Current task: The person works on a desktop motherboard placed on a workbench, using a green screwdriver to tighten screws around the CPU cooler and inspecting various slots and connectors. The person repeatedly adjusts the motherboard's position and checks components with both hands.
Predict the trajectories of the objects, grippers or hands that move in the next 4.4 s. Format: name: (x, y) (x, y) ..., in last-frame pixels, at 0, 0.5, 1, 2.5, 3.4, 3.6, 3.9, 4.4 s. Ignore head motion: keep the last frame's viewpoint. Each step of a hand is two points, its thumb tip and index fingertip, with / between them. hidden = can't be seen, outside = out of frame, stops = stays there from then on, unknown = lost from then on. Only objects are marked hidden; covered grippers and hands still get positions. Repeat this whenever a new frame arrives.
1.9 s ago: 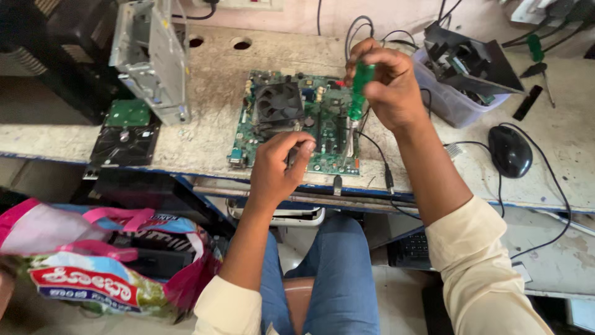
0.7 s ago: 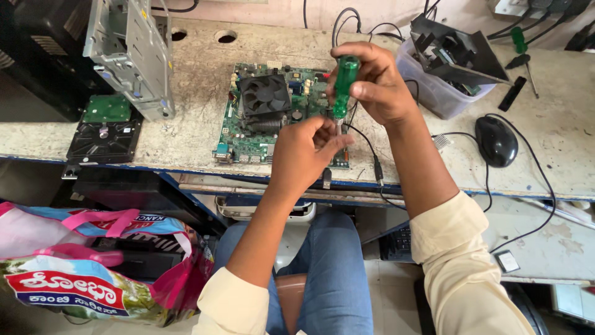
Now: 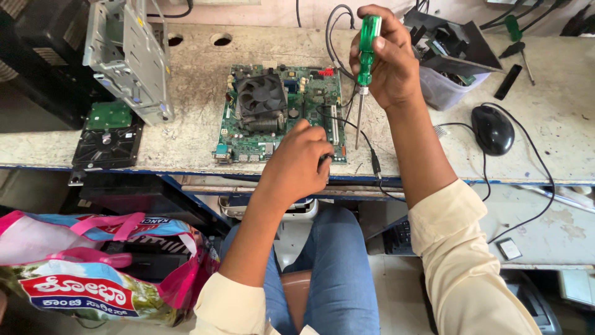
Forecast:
green-handled screwdriver: (364, 74) (356, 80) (347, 82) (313, 95) (315, 96) (313, 92) (310, 90) (338, 66)
left hand: (327, 164)/(327, 158) (323, 165)/(329, 157) (198, 140)/(192, 136) (310, 138)/(304, 135) (316, 138)/(305, 136) (311, 139)/(308, 131) (314, 140)/(304, 128) (303, 162)/(307, 132)
right hand: (377, 43)/(362, 13) (362, 49)/(348, 24) (350, 51)/(343, 23) (319, 80)/(322, 46) (306, 120)/(298, 103) (308, 118)/(296, 72) (307, 107)/(306, 38) (334, 67)/(340, 23)

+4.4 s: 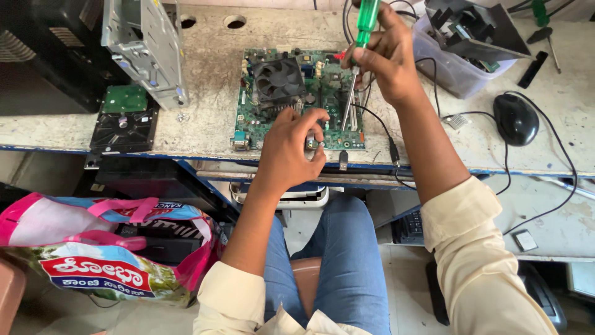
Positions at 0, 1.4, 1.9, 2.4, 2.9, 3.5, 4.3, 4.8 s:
green-handled screwdriver: (359, 51) (359, 58) (389, 50) (372, 172) (431, 155) (401, 117) outside (434, 66)
thin black cable with inline connector: (394, 154) (394, 154) (394, 154) (394, 154) (394, 154) (398, 158) (550, 205) (567, 200)
black USB cable plug: (343, 160) (343, 160) (343, 160) (347, 159) (404, 146) (469, 131) stops
left hand: (319, 150)/(326, 119) (181, 120)/(167, 107) (289, 159)/(278, 139) (287, 151)/(268, 138) (285, 152)/(267, 133) (273, 141)/(265, 138) (262, 129)/(255, 116) (257, 128)/(247, 114)
right hand: (355, 53)/(363, 6) (356, 54)/(355, 15) (366, 43)/(361, 34) (361, 187)/(340, 173) (413, 157)/(414, 142) (378, 116)/(374, 95) outside (402, 64)/(394, 67)

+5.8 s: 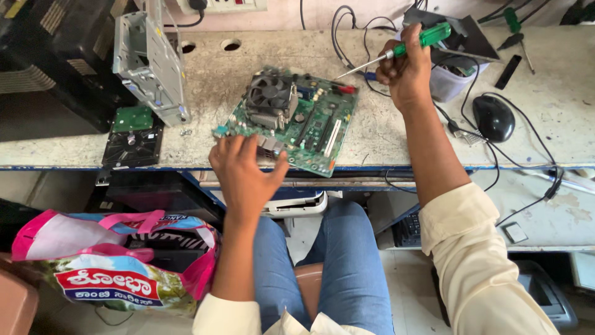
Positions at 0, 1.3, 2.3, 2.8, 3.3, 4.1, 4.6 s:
green-handled screwdriver: (400, 50) (393, 58) (385, 52) (393, 131) (370, 136) stops
green motherboard with CPU cooler: (290, 121) (301, 136) (305, 130) stops
left hand: (283, 155)/(259, 139) (248, 132)/(253, 100) (256, 131)/(252, 104) (263, 137)/(255, 109) (263, 137)/(254, 108) stops
right hand: (421, 29)/(405, 40) (415, 31)/(400, 45) (395, 37)/(400, 37) (411, 141)/(397, 135) (420, 138)/(390, 130) (261, 181)/(260, 176) (267, 179)/(261, 173)

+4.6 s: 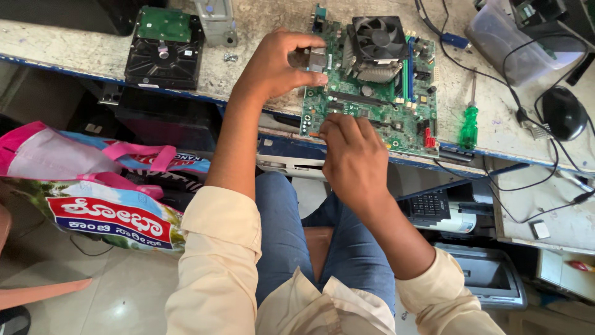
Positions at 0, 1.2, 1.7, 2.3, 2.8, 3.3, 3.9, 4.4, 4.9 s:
right hand: (327, 138)/(323, 130) (326, 139)/(324, 133) (326, 145)/(329, 142) (329, 145)/(330, 140) (328, 145)/(329, 135) (332, 137)/(332, 132) (412, 141)/(418, 138) (379, 144)/(382, 141) (377, 146)/(379, 142)

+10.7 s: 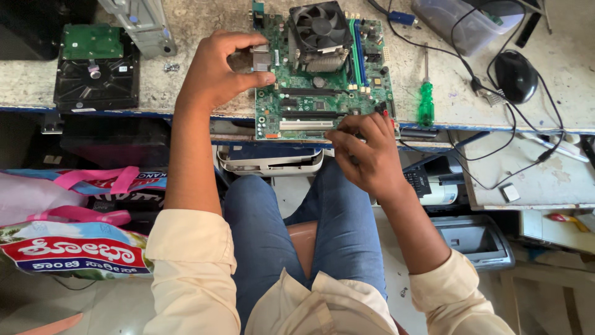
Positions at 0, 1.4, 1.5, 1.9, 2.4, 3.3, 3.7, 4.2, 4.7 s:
green-handled screwdriver: (426, 89) (426, 89) (426, 89) (426, 89) (426, 89) (426, 89) (426, 89) (426, 89) outside
left hand: (270, 82)/(262, 43) (267, 85)/(260, 45) (267, 86)/(261, 45) (269, 84)/(261, 42) (269, 90)/(261, 49) (270, 95)/(258, 50) (271, 105)/(264, 55) stops
right hand: (337, 146)/(328, 134) (347, 142)/(341, 132) (360, 135)/(358, 125) (397, 85)/(389, 81) (398, 57)/(402, 55) (338, 86)/(328, 76) (413, 55)/(379, 58) (445, 71)/(432, 67) (374, 32)/(371, 28)

